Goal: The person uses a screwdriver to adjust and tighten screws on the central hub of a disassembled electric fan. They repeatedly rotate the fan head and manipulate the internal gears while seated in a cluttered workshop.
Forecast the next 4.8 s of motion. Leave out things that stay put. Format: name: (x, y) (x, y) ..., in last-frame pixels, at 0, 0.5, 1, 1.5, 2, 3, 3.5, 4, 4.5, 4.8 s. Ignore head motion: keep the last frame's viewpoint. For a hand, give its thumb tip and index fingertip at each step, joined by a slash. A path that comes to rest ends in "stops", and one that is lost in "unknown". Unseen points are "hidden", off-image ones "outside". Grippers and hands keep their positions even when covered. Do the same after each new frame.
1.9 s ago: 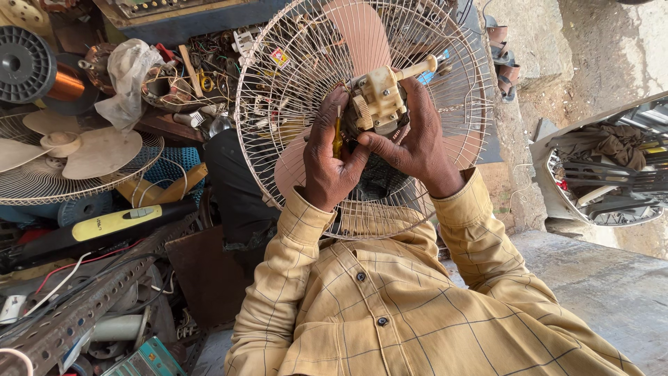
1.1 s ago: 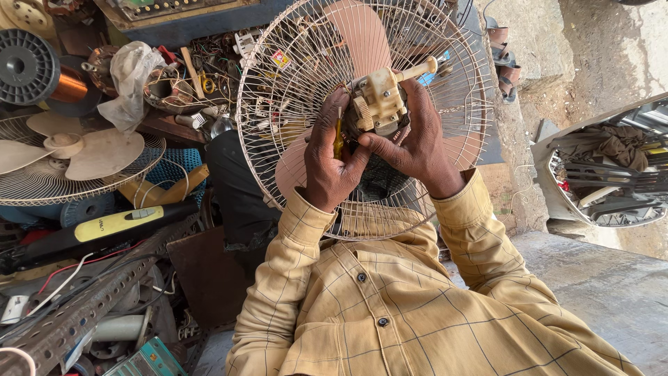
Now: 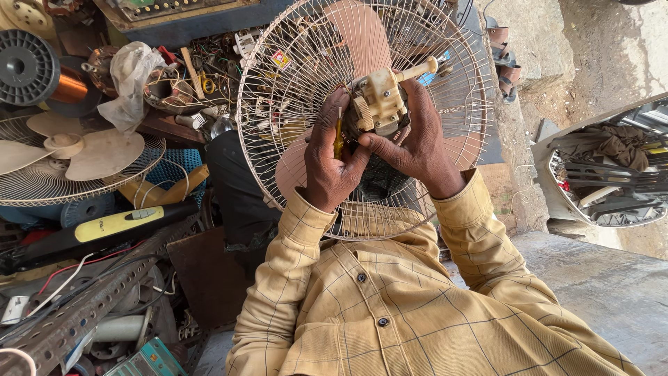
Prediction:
right hand: (362, 145)/(392, 80) (361, 144)/(393, 78) (361, 145)/(392, 80) (361, 146)/(394, 80) (444, 77)/(436, 45) (437, 67)/(431, 65) (446, 61)/(434, 60) (448, 62)/(430, 66) (460, 77)/(440, 51) (449, 68)/(430, 57)

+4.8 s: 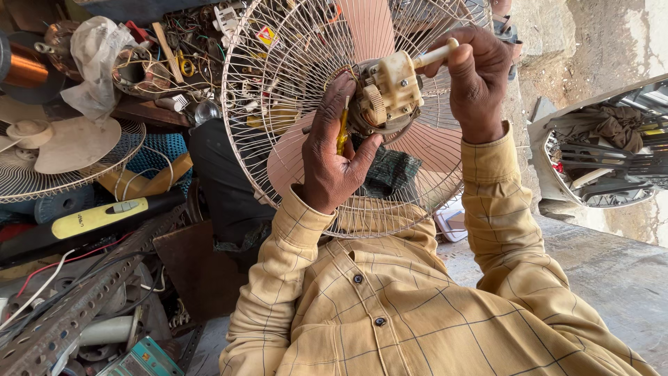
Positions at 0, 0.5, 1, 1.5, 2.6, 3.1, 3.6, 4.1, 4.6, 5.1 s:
yellow screwdriver: (343, 126) (342, 128) (343, 127) (343, 126) (344, 127) (345, 126) (344, 126) (345, 125) (342, 126) (310, 116)
left hand: (379, 135)/(348, 85) (377, 137)/(348, 86) (379, 136)/(349, 86) (379, 136)/(349, 85) (380, 137)/(350, 86) (380, 137)/(353, 86) (379, 137)/(350, 86) (378, 136)/(350, 86) (379, 137)/(350, 85) (333, 130)/(310, 85)
right hand: (458, 54)/(437, 40) (473, 56)/(445, 35) (457, 56)/(441, 41) (458, 49)/(444, 38) (467, 66)/(445, 43) (461, 54)/(442, 47) (458, 44)/(434, 40) (460, 60)/(443, 47) (459, 48)/(433, 44) (422, 113)/(441, 14)

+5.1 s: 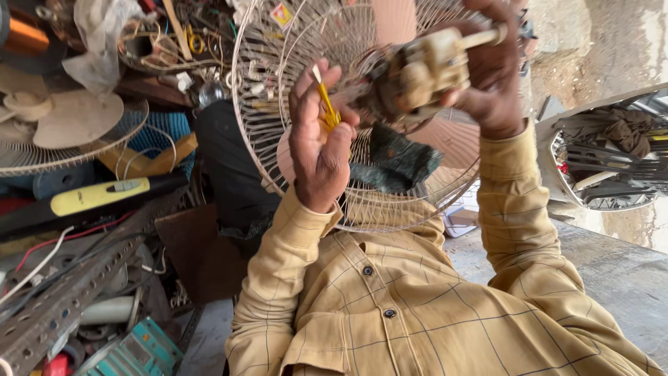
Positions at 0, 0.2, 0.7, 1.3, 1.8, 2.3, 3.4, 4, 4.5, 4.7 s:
fan head with wire cage, pink blades and gearbox: (391, 89) (403, 86) (406, 87) (422, 83) (421, 82) (419, 81) (424, 80) (431, 78) (421, 80) (414, 80)
yellow screwdriver: (327, 102) (344, 94) (376, 102) (377, 103) (380, 93) (382, 94) (381, 93) (394, 89) stops
left hand: (349, 117)/(329, 69) (348, 115)/(344, 81) (376, 122)/(363, 95) (385, 115)/(374, 91) (381, 105)/(370, 86) (384, 105)/(372, 88) (379, 105)/(373, 84) (379, 102)/(379, 88) (384, 112)/(381, 85) (377, 114)/(376, 92)
right hand: (445, 105)/(472, 1) (463, 95)/outside (474, 101)/(514, 9) (493, 84)/(528, 17) (489, 92)/(521, 16) (487, 95)/(519, 14) (495, 92)/(524, 18) (499, 83)/(537, 17) (487, 93)/(525, 9) (468, 97)/(521, 1)

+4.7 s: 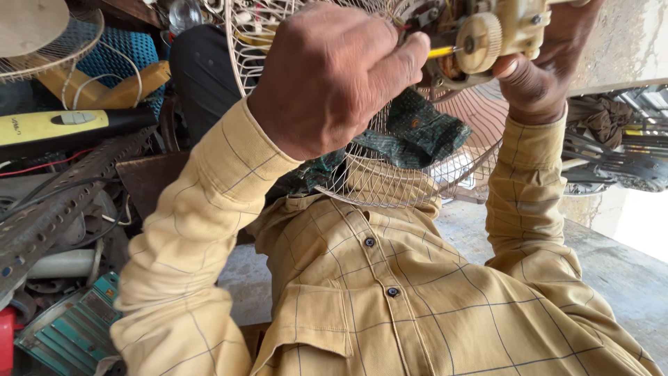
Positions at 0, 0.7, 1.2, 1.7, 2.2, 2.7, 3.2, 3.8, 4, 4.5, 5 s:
fan head with wire cage, pink blades and gearbox: (438, 37) (414, 42) (427, 43) (425, 45) (421, 41) (415, 36) (411, 38) (415, 50) (417, 50) (426, 48) (418, 48)
yellow screwdriver: (437, 52) (332, 42) (378, 34) (369, 44) (364, 32) (405, 2) (407, 1) (391, 20) (395, 20) (390, 27) (392, 22)
left hand: (412, 77)/(418, 48) (368, 45)/(347, 12) (425, 65)/outside (418, 73)/outside (416, 57)/outside (442, 91)/outside (428, 96)/outside (421, 109)/outside (422, 113)/outside (418, 114)/outside (422, 108)/outside
right hand: (496, 68)/outside (440, 72)/outside outside outside (508, 54)/(493, 25) (468, 68)/(531, 10) (468, 84)/(533, 30) (513, 15)/outside (521, 15)/outside (491, 86)/(490, 58) (462, 78)/(528, 34)

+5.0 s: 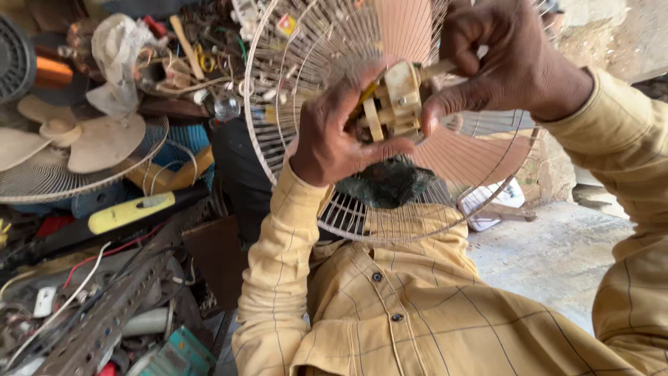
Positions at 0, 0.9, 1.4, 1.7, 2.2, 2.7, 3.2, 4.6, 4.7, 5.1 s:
fan head with wire cage, pink blades and gearbox: (397, 106) (403, 104) (396, 105) (395, 111) (409, 81) (409, 74) (399, 81) (373, 101) stops
yellow screwdriver: (368, 92) (378, 90) (371, 88) (361, 84) (227, 219) (367, 182) (405, 179) (334, 36) (301, 52) hidden
dark green rag: (389, 183) (389, 183) (389, 183) (389, 183) (389, 183) (400, 169) (405, 151) (365, 39) (327, 58) (163, 138)
left hand: (414, 151)/(386, 62) (424, 152)/(398, 61) (416, 144)/(388, 55) (408, 143)/(383, 50) (243, 201)/(243, 192) (367, 174)/(360, 160) (392, 161)/(396, 135) (352, 53)/(367, 34) (322, 63)/(325, 49) (139, 127)/(149, 124)
right hand: (443, 121)/(493, 73) outside (561, 49)/(496, 9) (533, 112)/(574, 72) (523, 117)/(555, 86) (531, 114)/(562, 78) (521, 118)/(553, 80) (483, 126)/(522, 80) stops

